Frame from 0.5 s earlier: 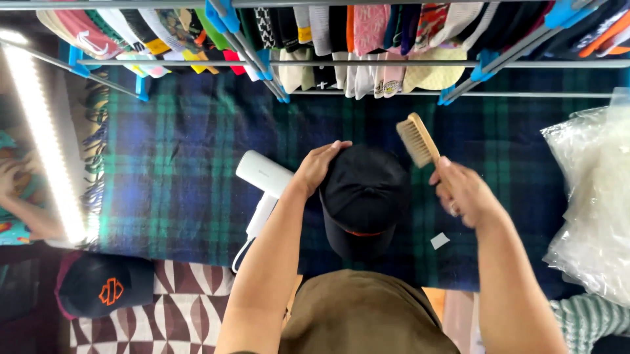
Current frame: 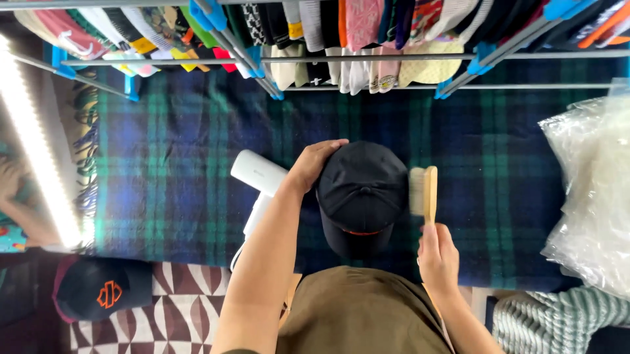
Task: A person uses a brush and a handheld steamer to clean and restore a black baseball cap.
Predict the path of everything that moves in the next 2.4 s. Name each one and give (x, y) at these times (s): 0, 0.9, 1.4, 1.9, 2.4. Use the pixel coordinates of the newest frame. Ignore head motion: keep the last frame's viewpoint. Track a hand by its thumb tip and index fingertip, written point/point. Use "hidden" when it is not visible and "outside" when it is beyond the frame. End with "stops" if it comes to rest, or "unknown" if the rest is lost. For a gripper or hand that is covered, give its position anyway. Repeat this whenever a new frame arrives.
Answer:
wooden bristle brush: (426, 199) (425, 174) (426, 196) (385, 158) (419, 132)
left hand: (339, 141)/(348, 140) (340, 141)/(349, 137) (339, 141)/(347, 139) (339, 142)/(347, 141) (330, 137)/(335, 137)
right hand: (426, 225)/(417, 236) (437, 195)/(427, 207) (433, 225)/(430, 222) (419, 179)/(421, 180) (431, 160)/(434, 168)

